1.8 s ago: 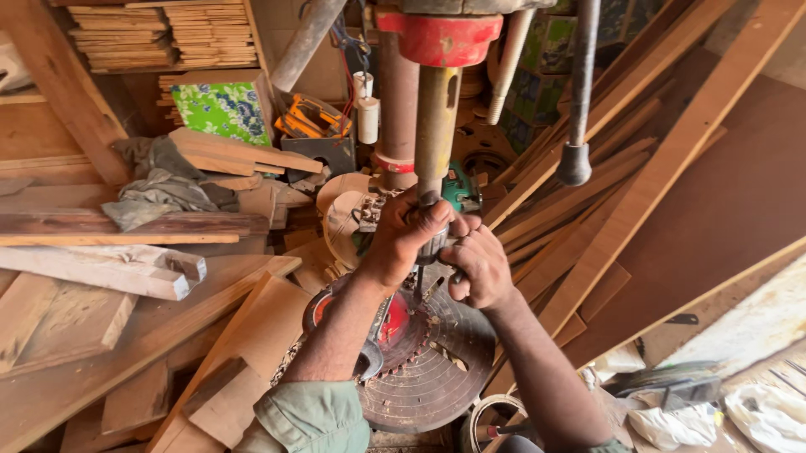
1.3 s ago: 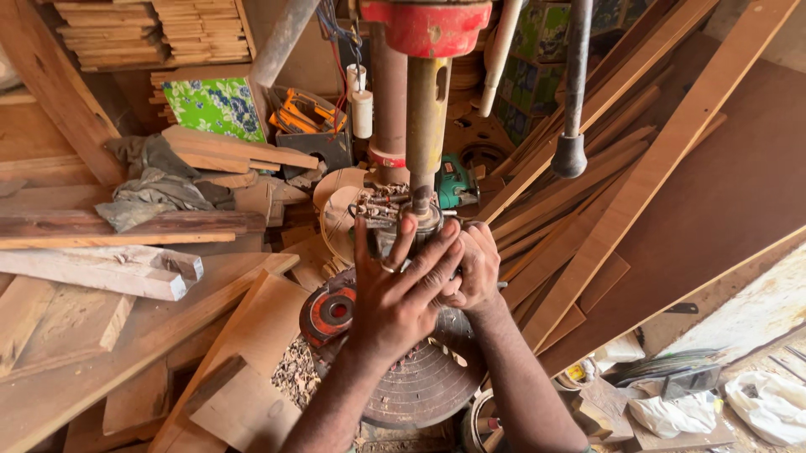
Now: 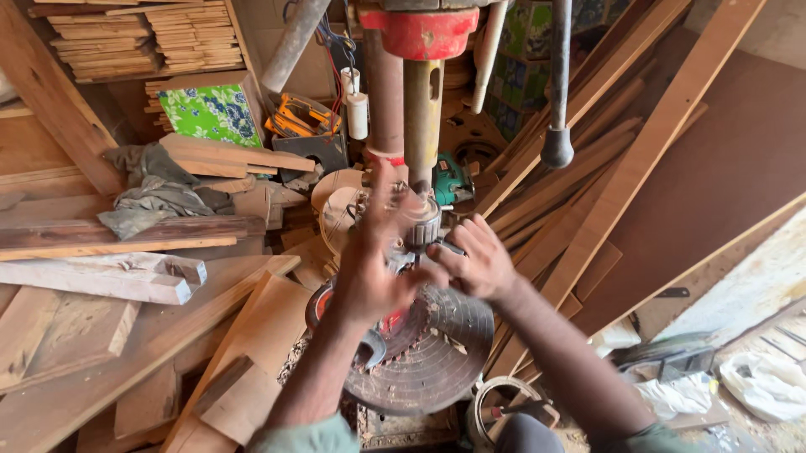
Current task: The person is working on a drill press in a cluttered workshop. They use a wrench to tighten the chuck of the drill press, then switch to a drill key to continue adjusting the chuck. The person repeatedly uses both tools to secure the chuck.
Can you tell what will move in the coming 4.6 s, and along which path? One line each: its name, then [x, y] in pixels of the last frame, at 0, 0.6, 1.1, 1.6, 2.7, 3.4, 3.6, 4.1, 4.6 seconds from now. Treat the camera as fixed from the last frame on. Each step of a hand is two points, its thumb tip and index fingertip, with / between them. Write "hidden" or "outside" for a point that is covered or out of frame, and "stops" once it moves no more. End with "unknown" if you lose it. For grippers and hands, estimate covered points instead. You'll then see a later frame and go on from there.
silver open-end wrench: [373, 342] [373, 342] [373, 342] hidden hidden hidden [411, 323] [491, 356] [511, 313]
left hand: [447, 279]/[420, 199] [444, 219]/[439, 202] [438, 222]/[436, 205] [442, 282]/[410, 215] [455, 255]/[456, 233] [407, 271]/[423, 247] [336, 285]/[342, 271] [357, 190]/[440, 197] [390, 184]/[464, 243]
right hand: [432, 262]/[441, 246] [430, 282]/[453, 268] [420, 281]/[448, 265] [438, 252]/[444, 238] [503, 347]/[515, 322] [370, 329]/[378, 287] [435, 365]/[429, 303] [531, 396]/[537, 365] [543, 364]/[542, 337]

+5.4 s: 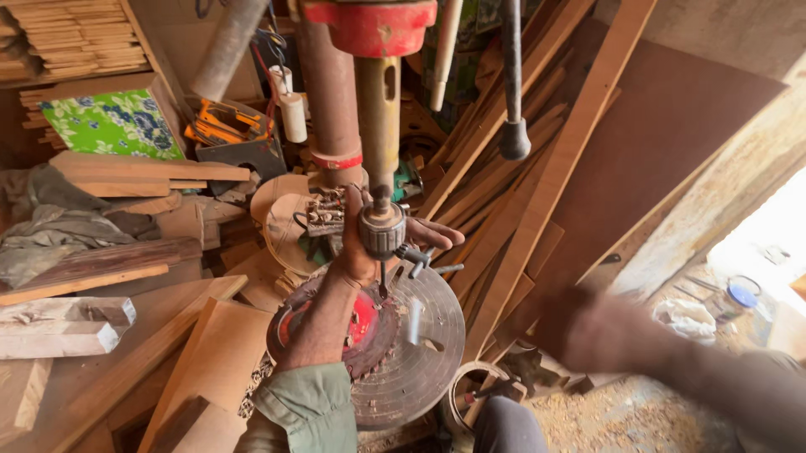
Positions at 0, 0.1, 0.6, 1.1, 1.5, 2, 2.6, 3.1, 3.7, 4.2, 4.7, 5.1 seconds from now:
silver open-end wrench: [485, 325] [534, 238] [432, 360] [425, 358] stops
T-handle chuck key: [417, 258] [417, 258] [417, 258] [420, 252] [416, 250] [408, 249] [409, 255] [414, 250] [454, 335] [444, 259] [438, 266] [458, 268]
left hand: [344, 189]/[435, 239] [342, 188]/[435, 231] [344, 198]/[427, 212] [375, 236]/[408, 214] [374, 231]/[406, 219] [373, 231]/[405, 224] [374, 231]/[405, 222] [372, 231]/[407, 221] [412, 222]/[401, 214] [404, 228]/[398, 212] [364, 236]/[394, 195] [371, 233]/[392, 213]
right hand: [513, 332]/[502, 323] [543, 285]/[538, 270] [464, 375]/[457, 348] [426, 285]/[415, 266] [398, 291]/[424, 267] [395, 282]/[413, 263] [399, 297]/[409, 260] [405, 292]/[420, 264] [458, 348]/[456, 343] [444, 286]/[447, 265] [439, 270]/[422, 275] [488, 283]/[460, 289]

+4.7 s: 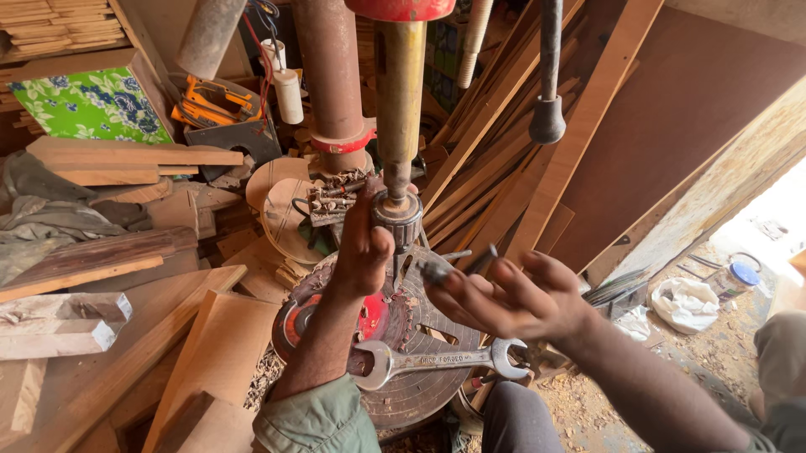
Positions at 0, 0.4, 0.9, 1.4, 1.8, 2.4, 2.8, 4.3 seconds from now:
T-handle chuck key: [456, 267] [477, 268] [439, 253] [425, 256] [425, 253] [432, 254] [430, 259] [424, 256]
left hand: [377, 237]/[406, 187] [384, 233]/[403, 207] [385, 228]/[407, 204] [366, 211]/[418, 196] [376, 225]/[413, 211] [386, 230]/[403, 200] [384, 224]/[403, 199] [451, 250]/[368, 186]
right hand: [456, 270]/[440, 278] [512, 285]/[479, 290] [444, 267]/[454, 241] [418, 269]/[415, 255] [429, 269]/[421, 254] [455, 252]/[437, 244] [440, 254]/[433, 248] [446, 325]/[465, 265]

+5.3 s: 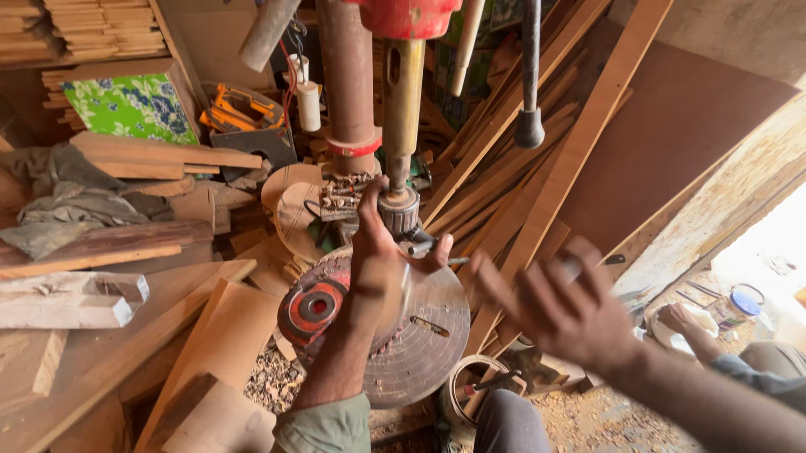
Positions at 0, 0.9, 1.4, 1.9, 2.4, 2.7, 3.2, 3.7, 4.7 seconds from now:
silver open-end wrench: [472, 283] [464, 381] [481, 264] [484, 404] [494, 384] [499, 389] [468, 344] [439, 337] [439, 337]
T-handle chuck key: [422, 245] [425, 247] [431, 234] [426, 236] [426, 240] [426, 233] [428, 237] [430, 239] [472, 268]
left hand: [446, 237]/[377, 182] [445, 241]/[380, 185] [453, 241]/[385, 186] [445, 236]/[380, 179] [443, 236]/[379, 181] [449, 236]/[384, 178] [448, 237]/[380, 179] [451, 240]/[384, 181] [431, 195]/[406, 191]
right hand: [509, 285]/[474, 274] [503, 316]/[506, 295] [512, 301]/[501, 268] [494, 287]/[496, 272] [537, 303]/[534, 292] [493, 281]/[476, 262] [485, 349]/[487, 336] [453, 323]/[455, 300] [478, 268]/[473, 257]

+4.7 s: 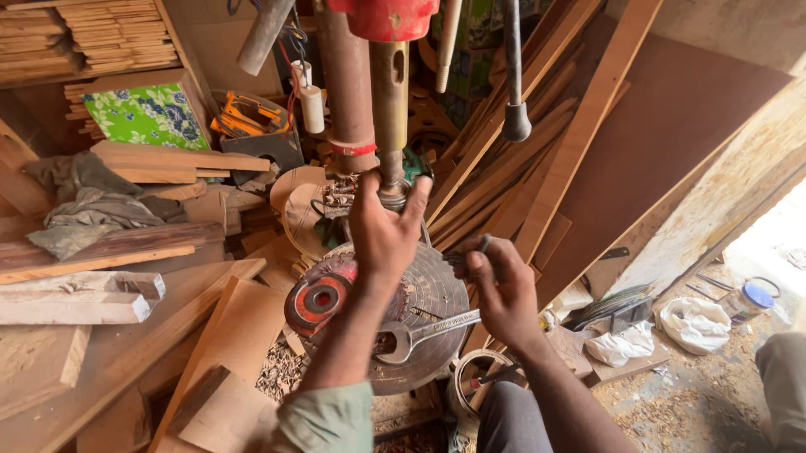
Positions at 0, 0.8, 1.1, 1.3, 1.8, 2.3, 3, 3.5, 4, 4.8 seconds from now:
T-handle chuck key: [466, 258] [441, 232] [464, 261] [468, 267] hidden hidden [432, 209] [421, 207] [419, 205] [414, 226]
ribbed metal drill chuck: [393, 204] [394, 207] [404, 186] [404, 186] [404, 186] [404, 186] [404, 186] [404, 186] [404, 186] [381, 190]
left hand: [425, 188]/[402, 185] [418, 212]/[386, 178] [408, 235]/[400, 221] [402, 234]/[400, 226] [426, 253]/[422, 251] [430, 262]/[425, 258] [405, 229]/[398, 234] [402, 226]/[396, 233] [406, 232]/[393, 222] [435, 235]/[374, 183]
right hand: [472, 257]/[467, 248] [446, 238]/[453, 224] [464, 265]/[466, 250] [467, 280]/[469, 266] [406, 302]/[407, 290] [435, 280]/[443, 265] [433, 217]/[439, 197] [421, 217]/[427, 198] [418, 222]/[418, 199] [439, 239]/[442, 197]

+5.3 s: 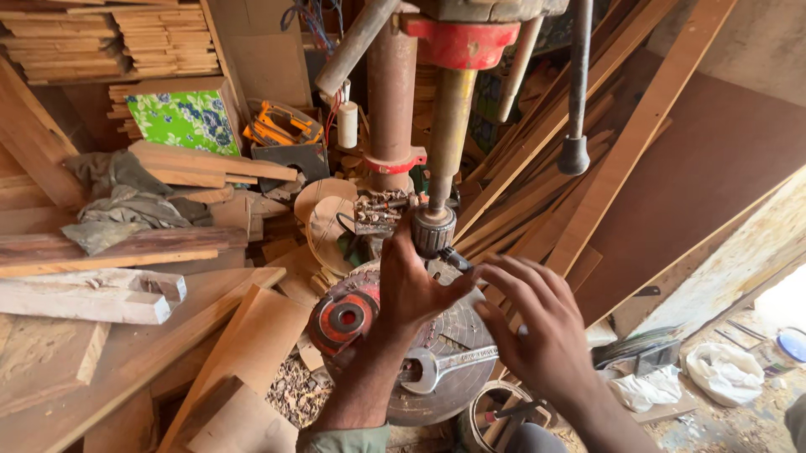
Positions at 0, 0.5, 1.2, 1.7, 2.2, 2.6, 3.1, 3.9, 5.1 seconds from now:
silver open-end wrench: [466, 359] [466, 359] [466, 359] [464, 357] [510, 382] [427, 425] [462, 394] [472, 389] [480, 343]
ribbed metal drill chuck: [433, 232] [435, 226] [427, 220] [437, 220] [442, 225] [440, 229] [433, 231] [434, 234] [450, 228]
right hand: [479, 305]/[485, 272] [467, 274]/[460, 258] [484, 286]/[493, 248] [465, 370]/[464, 343] [516, 398]/[518, 370] [496, 418]/[465, 382] [537, 380]/[520, 349] [544, 380]/[494, 338] [493, 339]/[460, 324]

